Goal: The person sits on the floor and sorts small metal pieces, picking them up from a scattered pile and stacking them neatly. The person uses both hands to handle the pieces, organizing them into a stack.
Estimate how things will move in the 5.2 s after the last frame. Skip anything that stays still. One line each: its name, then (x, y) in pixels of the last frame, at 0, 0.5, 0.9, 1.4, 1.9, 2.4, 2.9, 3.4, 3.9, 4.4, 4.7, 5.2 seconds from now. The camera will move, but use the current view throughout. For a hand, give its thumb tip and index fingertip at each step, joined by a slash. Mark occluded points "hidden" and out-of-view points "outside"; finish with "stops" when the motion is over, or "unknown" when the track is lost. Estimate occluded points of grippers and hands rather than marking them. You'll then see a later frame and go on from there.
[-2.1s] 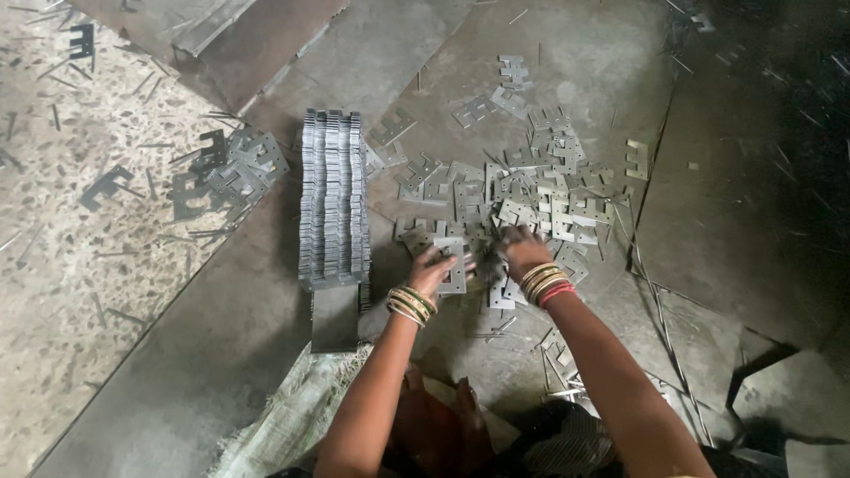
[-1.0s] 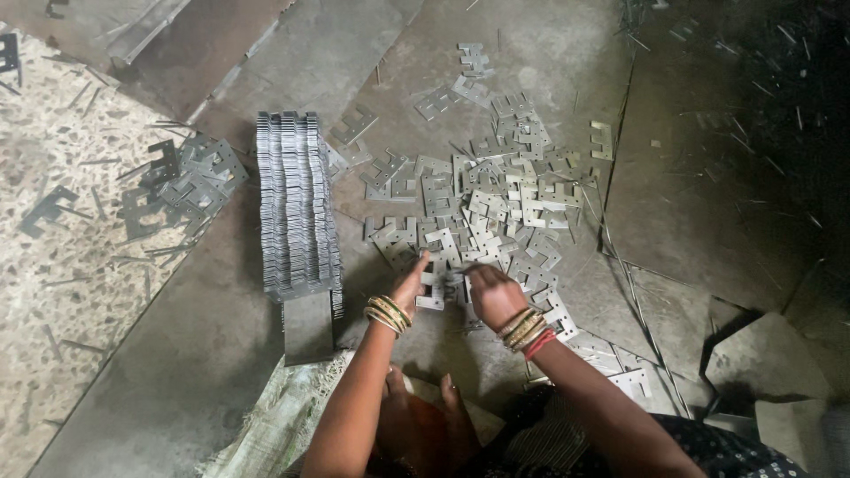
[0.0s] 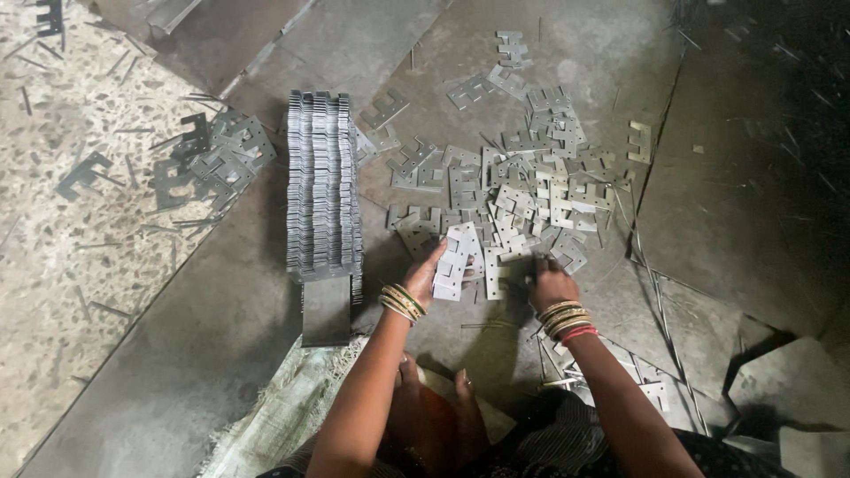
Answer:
bunch of E-shaped metal plates: (454, 266) (437, 263) (439, 267) (404, 262) (394, 247) (388, 259) (387, 249) (364, 225) (372, 251) (394, 260) (407, 267) (398, 265)
left hand: (443, 241)/(469, 248) (420, 237)/(443, 245) (426, 239)/(427, 235) (396, 238)/(398, 227) (386, 229)/(405, 227) (364, 228)/(397, 238) (350, 213)/(379, 212) (322, 193)/(358, 187) (333, 214)/(370, 212) (352, 227)/(393, 229) (358, 231)/(408, 236) (354, 228)/(397, 238)
right hand: (527, 278)/(540, 258) (524, 298)/(534, 277) (478, 266)/(486, 257) (471, 270)/(479, 261) (444, 243)/(450, 234) (443, 291)/(428, 270) (432, 235)/(423, 208) (396, 261)/(401, 225) (426, 277)/(427, 255) (415, 273)/(417, 243) (467, 284)/(479, 257) (471, 308)/(477, 284)

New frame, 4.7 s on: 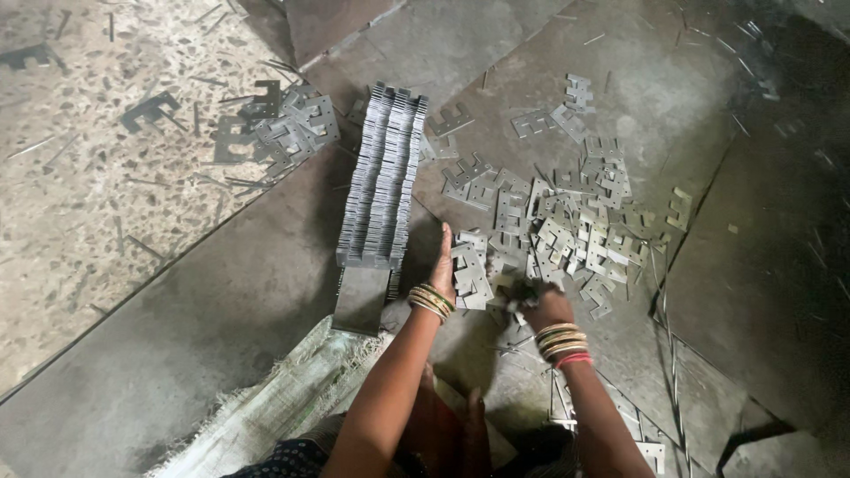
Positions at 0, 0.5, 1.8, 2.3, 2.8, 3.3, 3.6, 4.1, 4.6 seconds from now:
bunch of E-shaped metal plates: (470, 271) (464, 267) (460, 277) (463, 275) (466, 284) (460, 275) (465, 274) (481, 258) (494, 228)
left hand: (440, 229)/(473, 244) (439, 226)/(463, 243) (444, 227)/(460, 243) (451, 230)/(475, 253) (455, 238)/(476, 255) (441, 227)/(471, 254) (458, 229)/(473, 252) (471, 216)/(494, 235) (497, 201)/(503, 211)
right hand: (518, 299)/(534, 277) (516, 321)/(526, 301) (534, 287)/(518, 277) (556, 321)/(529, 302) (530, 303)/(535, 284) (508, 332)/(523, 301) (518, 318)/(517, 300) (601, 249)/(614, 229) (643, 226)/(646, 217)

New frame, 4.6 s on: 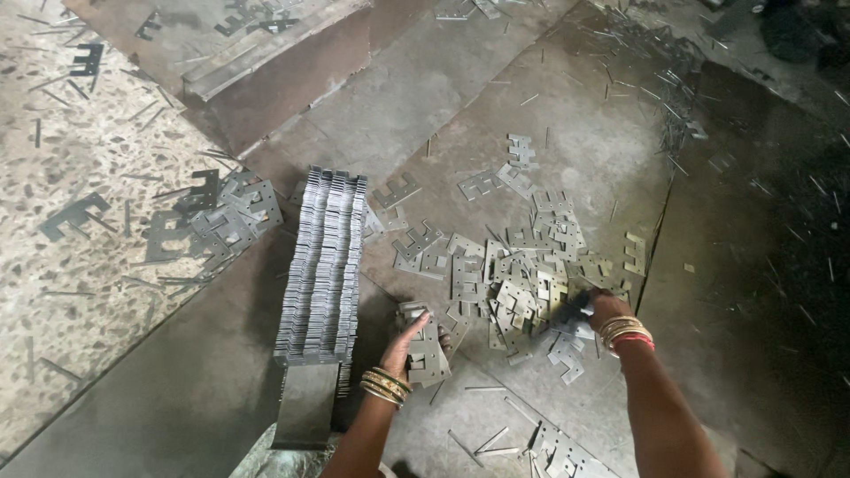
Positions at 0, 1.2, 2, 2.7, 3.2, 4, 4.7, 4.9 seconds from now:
bunch of E-shaped metal plates: (424, 348) (428, 360) (445, 402) (436, 424) (440, 423) (436, 412) (432, 396) (437, 394)
left hand: (423, 318)/(433, 325) (429, 328)/(435, 334) (447, 374)/(456, 374) (435, 384)/(451, 386) (412, 365)/(452, 381) (436, 372)/(453, 379) stops
right hand: (590, 313)/(592, 301) (582, 304)/(582, 297) (532, 389)/(526, 360) (519, 439)/(527, 428) (548, 465)/(547, 428) (482, 407)/(515, 379) (507, 377)/(509, 347) (508, 388)/(504, 362)

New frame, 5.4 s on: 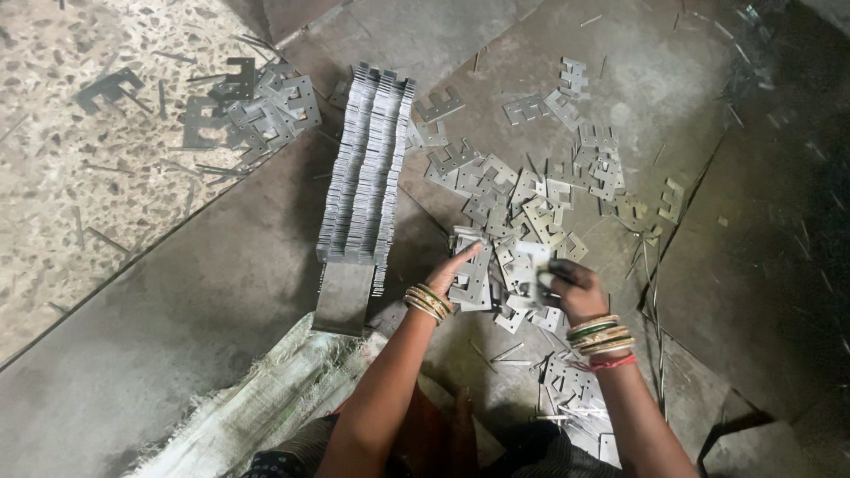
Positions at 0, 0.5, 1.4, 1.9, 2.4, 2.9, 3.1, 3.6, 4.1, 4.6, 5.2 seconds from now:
bunch of E-shaped metal plates: (470, 272) (467, 275) (470, 270) (464, 268) (475, 265) (466, 265) (469, 264) (469, 268) (464, 263) (462, 255) (461, 249)
left hand: (476, 248)/(483, 253) (470, 251)/(477, 255) (470, 243)/(480, 242) (443, 224)/(464, 237) (470, 242)/(479, 247) (453, 230)/(471, 236) (463, 233)/(477, 241) (470, 245)/(483, 239) (461, 233)/(474, 238) (442, 219)/(467, 229) (447, 219)/(461, 226)
right hand: (548, 280)/(543, 264) (497, 324)/(496, 285) (518, 269)/(534, 247) (527, 269)/(536, 256) (546, 263)/(541, 250) (534, 265)/(539, 260) (545, 263)/(544, 247) (515, 322)/(545, 300) (514, 277)/(534, 262) (526, 248)/(533, 222) (554, 240)/(543, 223)

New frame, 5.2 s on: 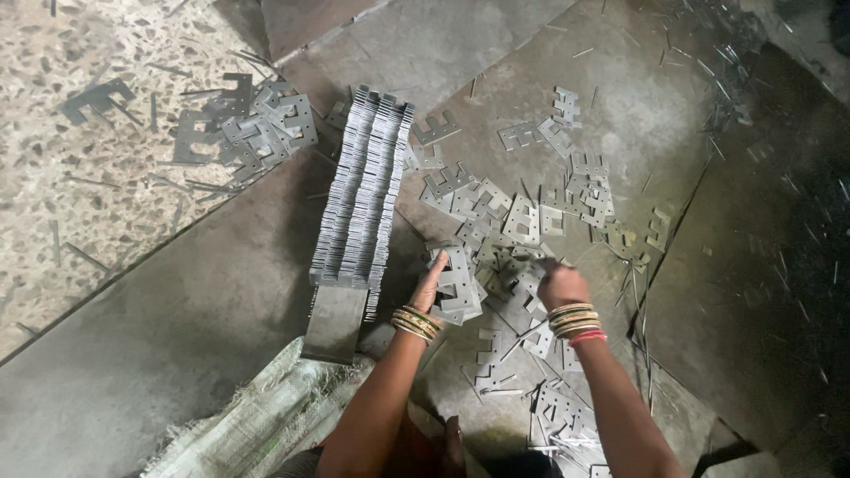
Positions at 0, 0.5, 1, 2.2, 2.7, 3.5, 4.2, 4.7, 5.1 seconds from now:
bunch of E-shaped metal plates: (456, 284) (458, 288) (464, 288) (463, 283) (463, 290) (468, 292) (467, 288) (475, 292) (477, 295)
left hand: (443, 254)/(456, 260) (452, 263)/(463, 261) (450, 258)/(469, 265) (455, 257)/(467, 261) (449, 262)/(464, 264) (451, 262)/(470, 268) (450, 260)/(470, 264) (463, 266)/(475, 268) (462, 266)/(477, 266)
right hand: (548, 277)/(538, 259) (525, 295)/(534, 271) (534, 275)/(537, 249) (549, 270)/(544, 251) (521, 270)/(525, 247) (509, 278)/(512, 252) (541, 280)/(542, 260) (560, 304)/(556, 292) (546, 274)/(556, 266)

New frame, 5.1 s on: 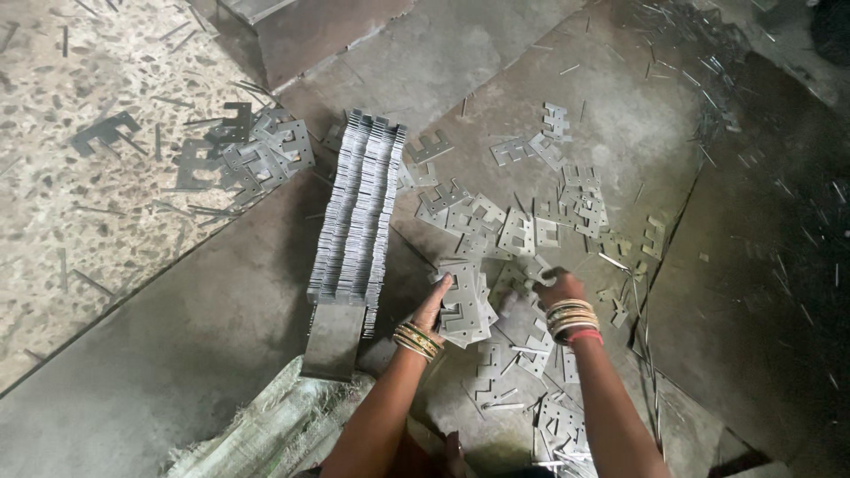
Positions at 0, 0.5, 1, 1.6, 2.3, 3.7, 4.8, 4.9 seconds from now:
bunch of E-shaped metal plates: (464, 304) (456, 297) (455, 299) (458, 302) hidden (365, 374) (339, 359) (326, 376)
long row of stacked metal plates: (356, 208) (356, 208) (356, 208) (356, 208) (356, 208) (340, 217) stops
E-shaped metal plate: hidden hidden (534, 287) (503, 285) hidden hidden hidden hidden
left hand: (448, 277)/(463, 276) (439, 271)/(454, 273) (440, 271)/(453, 274) (449, 275)/(462, 275) (462, 326)/(478, 315) (357, 350)/(378, 342) (324, 407)/(342, 315) (308, 418)/(321, 316)
right hand: (531, 282)/(541, 275) (527, 279)/(545, 272) (551, 292)/(568, 286) (516, 286)/(512, 265) (406, 347)/(399, 306) (336, 308)/(320, 232) (367, 306)/(380, 242) (368, 309)/(388, 250)

